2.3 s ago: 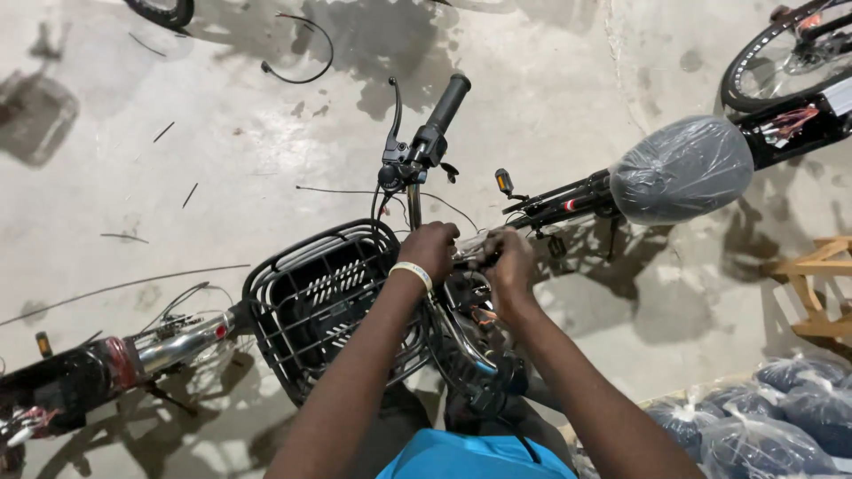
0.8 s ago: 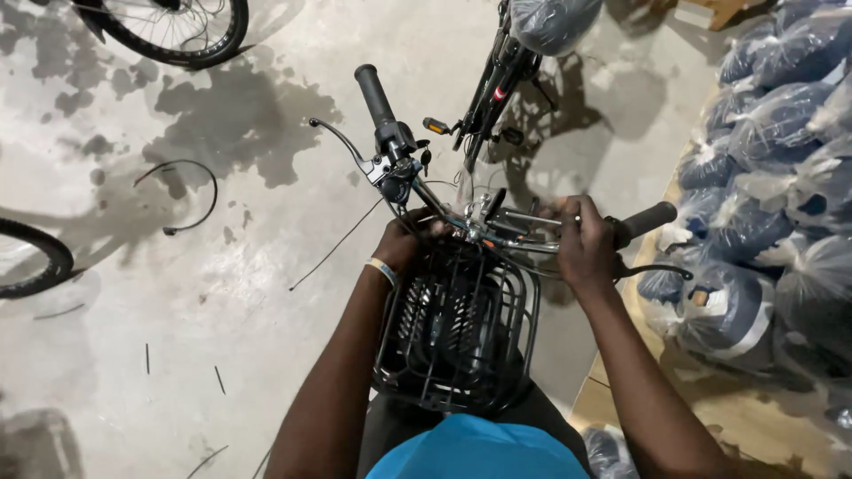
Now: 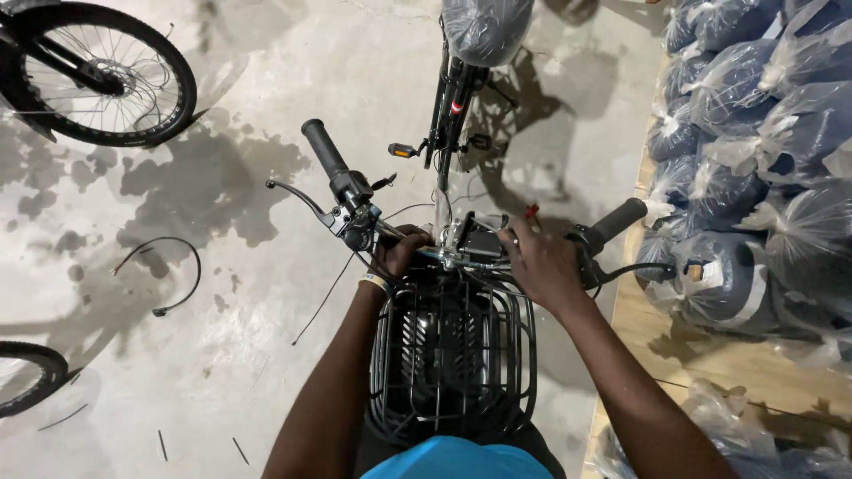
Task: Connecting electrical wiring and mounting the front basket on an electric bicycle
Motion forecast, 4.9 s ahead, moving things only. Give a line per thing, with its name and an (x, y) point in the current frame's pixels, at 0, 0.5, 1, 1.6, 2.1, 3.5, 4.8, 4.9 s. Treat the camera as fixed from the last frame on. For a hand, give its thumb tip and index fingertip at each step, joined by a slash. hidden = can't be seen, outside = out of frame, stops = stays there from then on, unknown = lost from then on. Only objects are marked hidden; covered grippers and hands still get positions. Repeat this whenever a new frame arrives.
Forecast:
black electric bicycle with chrome handlebar and front basket: (446, 255) (418, 248) (406, 235) (427, 236) (427, 236) (420, 231) (428, 242) (428, 241)
small silver wrench: (490, 229) (458, 218) (446, 201) (471, 201) (473, 199) (466, 194) (412, 189) (415, 185)
left hand: (433, 236)/(435, 235) (398, 227)/(406, 230) (404, 223)/(408, 225) (413, 224)/(418, 225) (414, 220)/(418, 219) (425, 212)/(426, 234) (416, 228)/(419, 235) (419, 227)/(419, 235)
right hand: (502, 233)/(505, 232) (467, 223)/(474, 225) (463, 203)/(463, 188) (482, 205)/(486, 203) (482, 202)/(491, 205) (491, 194)/(486, 196) (402, 193)/(420, 174) (421, 181)/(426, 173)

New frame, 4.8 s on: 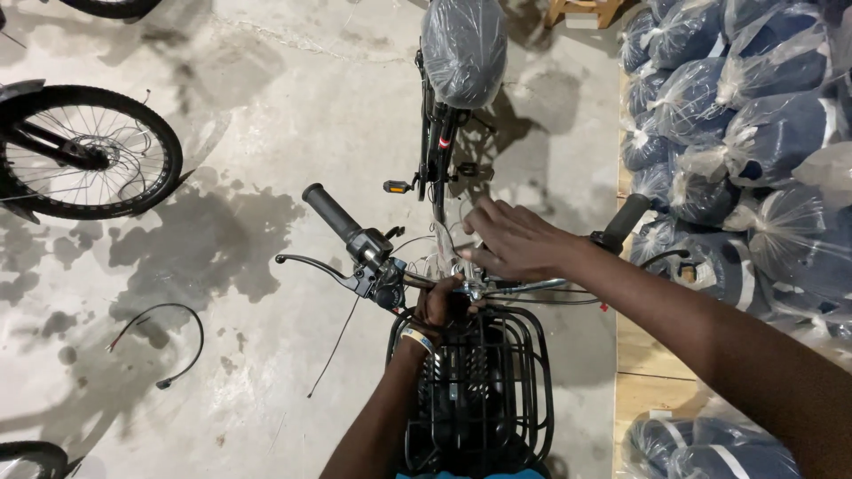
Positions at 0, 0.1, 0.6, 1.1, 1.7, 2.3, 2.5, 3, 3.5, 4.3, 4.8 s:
small silver wrench: (471, 253) (474, 248) (482, 239) (471, 237) (479, 237) (477, 236) (478, 233) (470, 227) (465, 215) (582, 191) hidden
left hand: (457, 277)/(457, 282) (460, 277)/(457, 282) (462, 279)/(461, 284) (467, 278)/(469, 283) (469, 275)/(471, 282) (468, 277)/(475, 286) (461, 277)/(460, 283) (466, 285)/(463, 288) (470, 275)/(467, 282) (434, 282)/(433, 268) (289, 240)/(281, 242)
right hand: (464, 258)/(474, 237) (482, 245)/(480, 235) (496, 227)/(479, 230) (465, 218)/(467, 227) (490, 216)/(474, 206) (484, 213)/(489, 220) (484, 215)/(486, 223) (478, 207)/(464, 217) (478, 186)/(460, 199) (552, 177)/(573, 184) (602, 220)/(633, 219)

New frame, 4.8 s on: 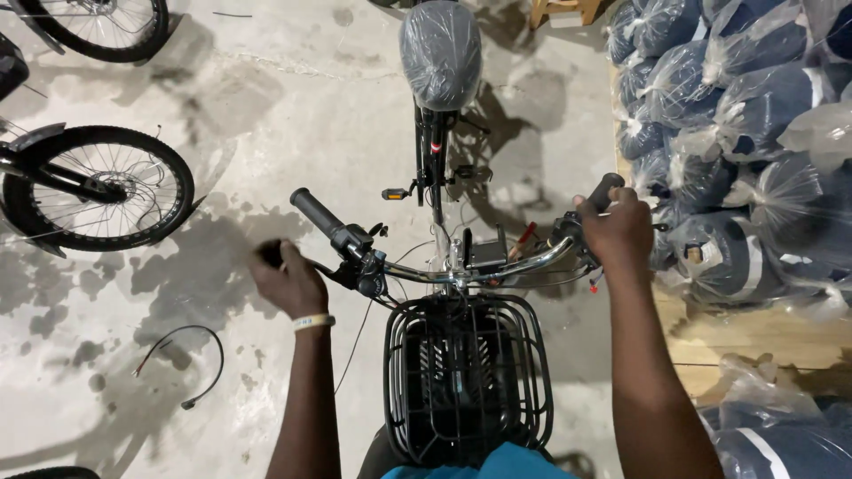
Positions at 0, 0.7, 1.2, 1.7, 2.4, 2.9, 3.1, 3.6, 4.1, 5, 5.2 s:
black electric bicycle with chrome handlebar and front basket: (455, 278) (458, 275) (458, 276) (459, 276) (459, 275) (459, 277) (463, 278) (465, 279) (484, 273) stops
small silver wrench: hidden hidden hidden hidden hidden hidden hidden hidden hidden (556, 186) (518, 195)
left hand: (283, 243)/(277, 245) (340, 206)/(301, 203) (340, 210)/(301, 206) (341, 213)/(302, 210) (340, 210)/(301, 207) (341, 210)/(304, 207) (347, 199)/(300, 202) (481, 302)/(466, 293) (450, 255)/(454, 268) (440, 267)/(440, 276) (444, 268)/(443, 276)
right hand: (579, 200)/(610, 196) (581, 194)/(613, 181) (590, 197)/(613, 182) (590, 196)/(612, 181) (587, 196)/(613, 183) (589, 198)/(615, 185) (593, 198)/(616, 188) (594, 201)/(622, 188) (594, 194)/(617, 179) (558, 177)/(549, 177) (522, 180)/(514, 184)

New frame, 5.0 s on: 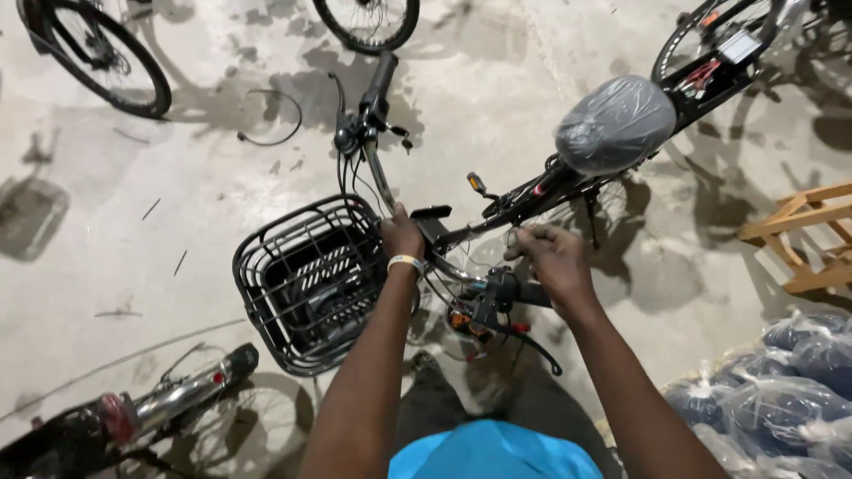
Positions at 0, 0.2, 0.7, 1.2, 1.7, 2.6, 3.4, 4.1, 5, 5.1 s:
black electric bicycle with chrome handlebar and front basket: (423, 247) (421, 244) (412, 233) (421, 251) (421, 249) (423, 259) stops
small silver wrench: (513, 239) (489, 218) (445, 187) (452, 214) (442, 219) (451, 229) (451, 228) (443, 228) (459, 232) (454, 230)
left hand: (397, 201)/(398, 218) (397, 203)/(398, 219) (395, 209)/(403, 223) (402, 230)/(412, 245) (404, 230)/(412, 242) (409, 240)/(417, 245) (406, 242)/(414, 249) (405, 235)/(415, 245) (408, 245)/(416, 252) (407, 245)/(415, 248)
right hand: (519, 231)/(520, 233) (502, 209)/(499, 211) (446, 184)/(440, 185) (467, 209)/(461, 214) (452, 218)/(453, 220) (463, 227)/(455, 224) (461, 220)/(456, 227) (458, 227)/(458, 218) (459, 229)/(458, 220) (460, 224)/(452, 221)

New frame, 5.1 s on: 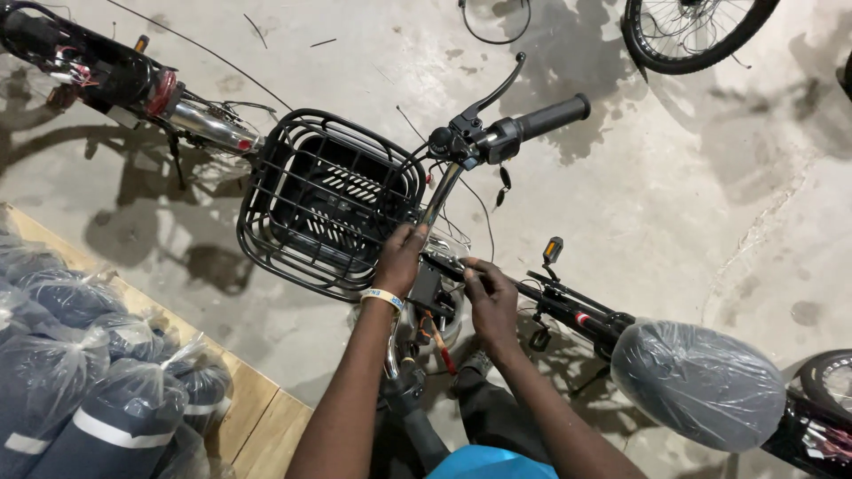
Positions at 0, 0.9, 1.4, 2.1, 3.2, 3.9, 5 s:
right hand: (471, 268)/(470, 257) (469, 257)/(476, 263) (470, 277)/(467, 277) (469, 262)/(468, 262) (485, 270)/(479, 258) (467, 260)/(467, 263) (468, 257)/(467, 257)

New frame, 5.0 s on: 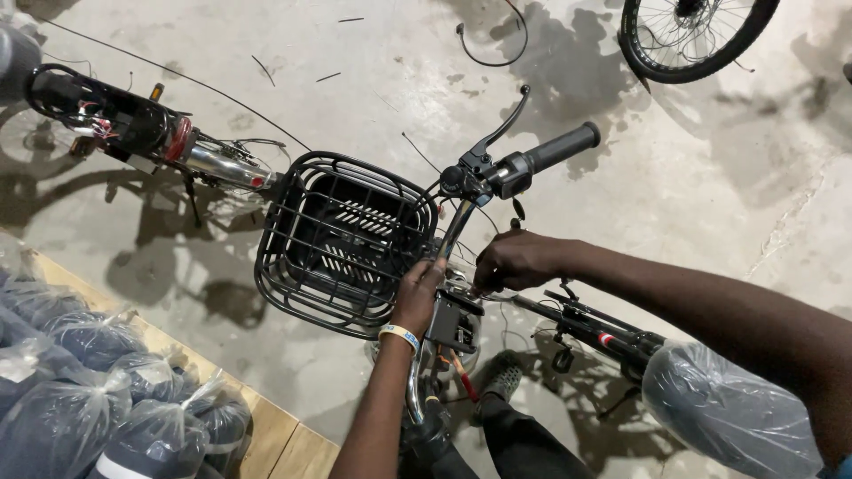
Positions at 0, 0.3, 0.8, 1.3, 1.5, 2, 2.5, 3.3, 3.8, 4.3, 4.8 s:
small silver wrench: (474, 289) (476, 289) (479, 288) (481, 289) (483, 291) (481, 290) (491, 294) (486, 303) (490, 307) (490, 300) (485, 299)
left hand: (443, 259)/(449, 270) (443, 260)/(449, 271) (444, 259)/(450, 273) (443, 258)/(449, 273) (446, 260)/(452, 274) (445, 257)/(451, 272) (445, 374)/(414, 330) (420, 386)/(415, 376) (424, 391)/(417, 379) (431, 350)/(427, 297) (415, 329)/(425, 288)
right hand: (483, 294)/(482, 293) (481, 290)/(482, 295) (484, 289)/(481, 292) (485, 297)/(481, 298) (490, 297)/(487, 303) (485, 289)/(483, 289) (503, 293)/(513, 296) (500, 309)/(491, 312) (495, 312)/(491, 324) (502, 302)/(495, 292) (491, 301)/(491, 301)

